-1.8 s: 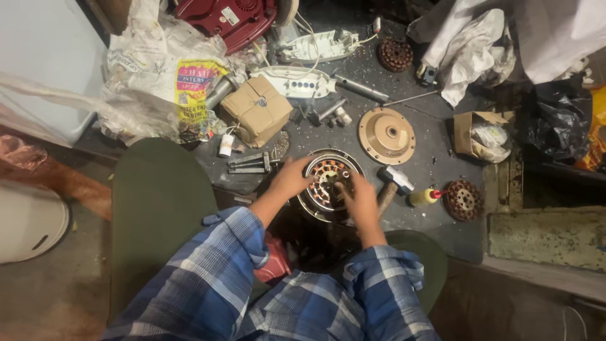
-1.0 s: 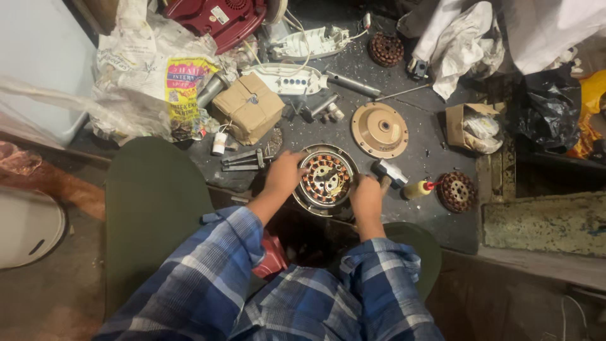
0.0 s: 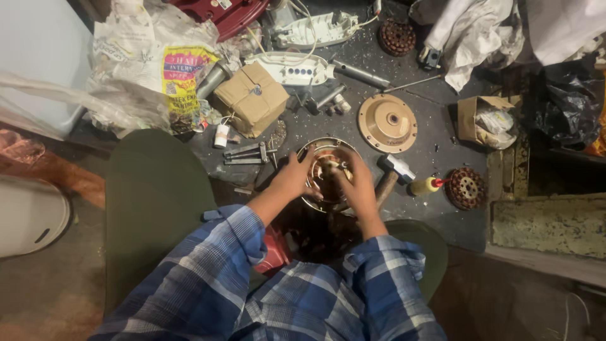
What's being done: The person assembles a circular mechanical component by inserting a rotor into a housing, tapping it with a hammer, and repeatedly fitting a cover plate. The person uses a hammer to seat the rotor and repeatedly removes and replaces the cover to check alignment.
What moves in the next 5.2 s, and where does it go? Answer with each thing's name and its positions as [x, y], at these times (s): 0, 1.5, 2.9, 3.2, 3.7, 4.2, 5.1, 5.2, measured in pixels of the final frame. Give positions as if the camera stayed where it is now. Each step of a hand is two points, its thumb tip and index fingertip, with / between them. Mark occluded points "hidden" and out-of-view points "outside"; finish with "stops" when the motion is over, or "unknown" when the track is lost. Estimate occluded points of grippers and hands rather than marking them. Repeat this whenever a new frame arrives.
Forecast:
round motor housing with copper-wound rotor: [328, 174] [324, 167] [331, 172] [314, 161] [313, 164] [320, 170] [329, 182] [329, 182]
left hand: [319, 199]/[311, 146] [312, 192]/[311, 136] [322, 195]/[315, 143] [304, 188]/[296, 134] [312, 193]/[290, 145] [314, 199]/[299, 146] [312, 204]/[315, 149] [311, 205]/[315, 150]
right hand: [333, 170]/[338, 152] [332, 165]/[331, 158] [334, 164]/[339, 157] [318, 158]/[330, 145] [323, 163]/[319, 148] [325, 166]/[326, 165] [385, 152]/[379, 142] [355, 173]/[355, 150]

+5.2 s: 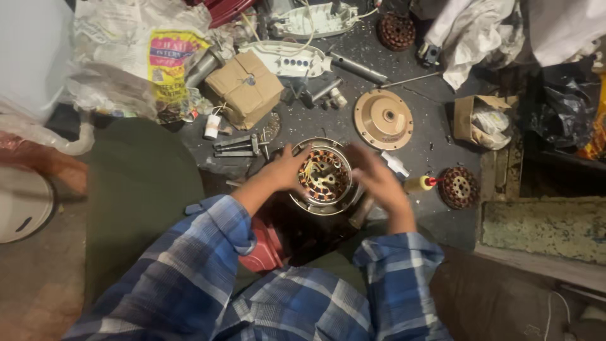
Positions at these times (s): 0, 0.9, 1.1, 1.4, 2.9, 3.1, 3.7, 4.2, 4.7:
round motor housing with copper-wound rotor: [324, 176] [324, 177] [322, 179] [323, 180] [325, 200] [325, 200] hidden hidden hidden
tan round cover plate: [383, 119] [384, 118] [382, 120] [381, 120] [364, 151] [360, 143] [341, 164] [335, 165] [334, 166]
left hand: [304, 199]/[310, 144] [308, 202]/[305, 149] [304, 208]/[303, 153] [304, 208]/[304, 152] [314, 133]/[337, 134] [325, 121]/[331, 118] [315, 140]/[323, 137] stops
right hand: [350, 169]/[351, 145] [372, 122]/[395, 108] [365, 131]/[391, 115] [362, 131]/[386, 116] [336, 185]/[377, 162] [358, 177]/[392, 161] [376, 176]/[368, 171] [366, 178]/[364, 177] [363, 183]/[375, 175]

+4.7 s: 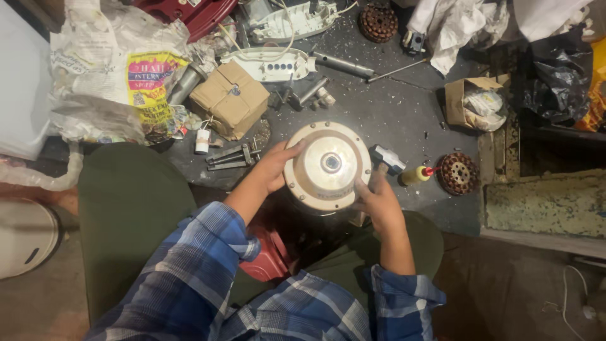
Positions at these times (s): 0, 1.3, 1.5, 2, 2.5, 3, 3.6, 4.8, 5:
tan round cover plate: [328, 166] [328, 167] [328, 168] [332, 170] [329, 177] [330, 182] [333, 182] [382, 114] [382, 114]
left hand: [303, 143]/[313, 140] [319, 184]/[334, 156] [321, 185]/[337, 155] [325, 195]/[340, 163] [322, 205]/[340, 169] [325, 209]/[330, 183] [327, 205]/[331, 183] [289, 188]/[284, 189] [294, 186]/[287, 180]
right hand: [359, 179]/[371, 169] [344, 194]/[365, 168] [346, 194]/[362, 170] [348, 201]/[376, 174] [348, 208]/[372, 174] [353, 215]/[364, 176] [359, 211]/[362, 193] [398, 132]/[420, 125] [317, 186]/[331, 161]

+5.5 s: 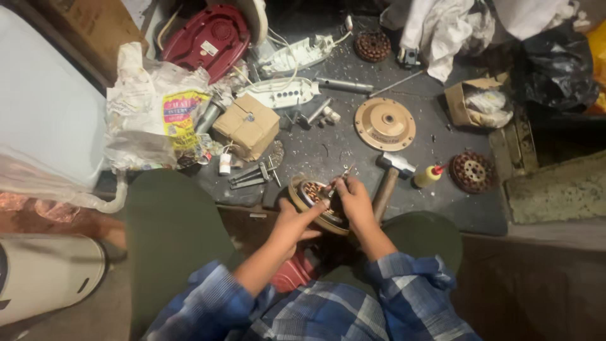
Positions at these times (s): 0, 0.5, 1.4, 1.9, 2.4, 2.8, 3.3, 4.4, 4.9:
round motor housing with copper-wound rotor: [320, 206] [317, 226] [317, 239] [318, 239] [317, 243] [316, 244] [317, 242] [316, 238] [317, 233]
wooden-handled hammer: [389, 180] [389, 180] [392, 177] [361, 199] [350, 209] [354, 189] [356, 165] [339, 202] [377, 174]
left hand: [322, 205]/[300, 197] [316, 241]/[317, 201] [314, 255]/[313, 232] [314, 253]/[311, 233] [311, 258]/[312, 235] [311, 258]/[312, 236] [311, 255]/[311, 234] [309, 253]/[311, 227] [316, 247]/[311, 228]
right hand: [338, 180]/[332, 184] [321, 199]/[313, 204] [365, 197]/[397, 193] [370, 229]/[367, 223] [355, 240]/[362, 217] [356, 230]/[366, 211] [357, 213]/[363, 196] [348, 228]/[359, 215] [382, 194]/[396, 188]

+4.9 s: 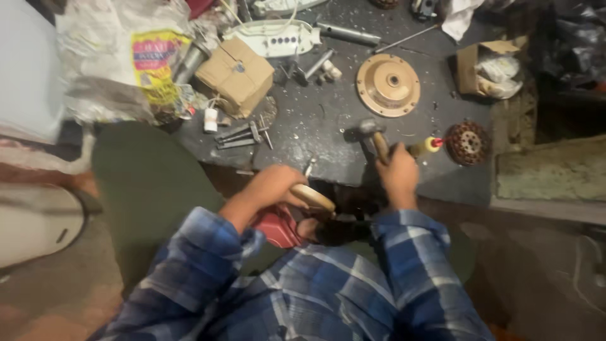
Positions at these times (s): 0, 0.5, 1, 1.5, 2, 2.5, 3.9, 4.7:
round motor housing with copper-wound rotor: [308, 195] [326, 180] [327, 163] [325, 157] stops
tan round cover plate: [387, 85] [387, 85] [387, 85] [387, 85] [387, 85] [387, 85] [383, 92] [396, 65]
wooden-handled hammer: [378, 141] [375, 128] stops
left hand: [305, 209]/[302, 189] [312, 195]/[324, 180] [309, 181]/[325, 173] [307, 178]/[320, 171] [307, 175]/[318, 170] [306, 177]/[316, 171] [323, 158]/[325, 150] [325, 143]/[324, 119]
right hand: [375, 158]/[391, 153] [353, 179]/[343, 180] [349, 149]/[349, 138] [345, 146]/[347, 139] [361, 133]/[356, 128] [337, 150]/[342, 138] [366, 112]/[386, 91] [382, 95]/[417, 65]

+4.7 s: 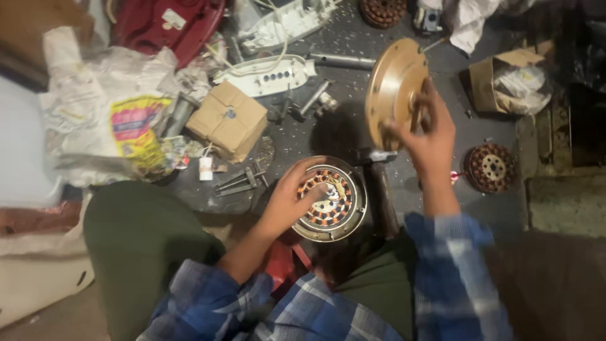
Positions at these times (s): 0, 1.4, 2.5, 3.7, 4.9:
tan round cover plate: [398, 94] [332, 184] stops
left hand: [325, 185]/[323, 157] [301, 170]/[305, 154] [302, 169]/[303, 153] [302, 172]/[298, 153] [299, 180]/[298, 162]
right hand: [385, 127]/[422, 89] [359, 195]/[376, 167] [360, 205]/[368, 185] [363, 202]/[375, 178] [371, 188]/[376, 183]

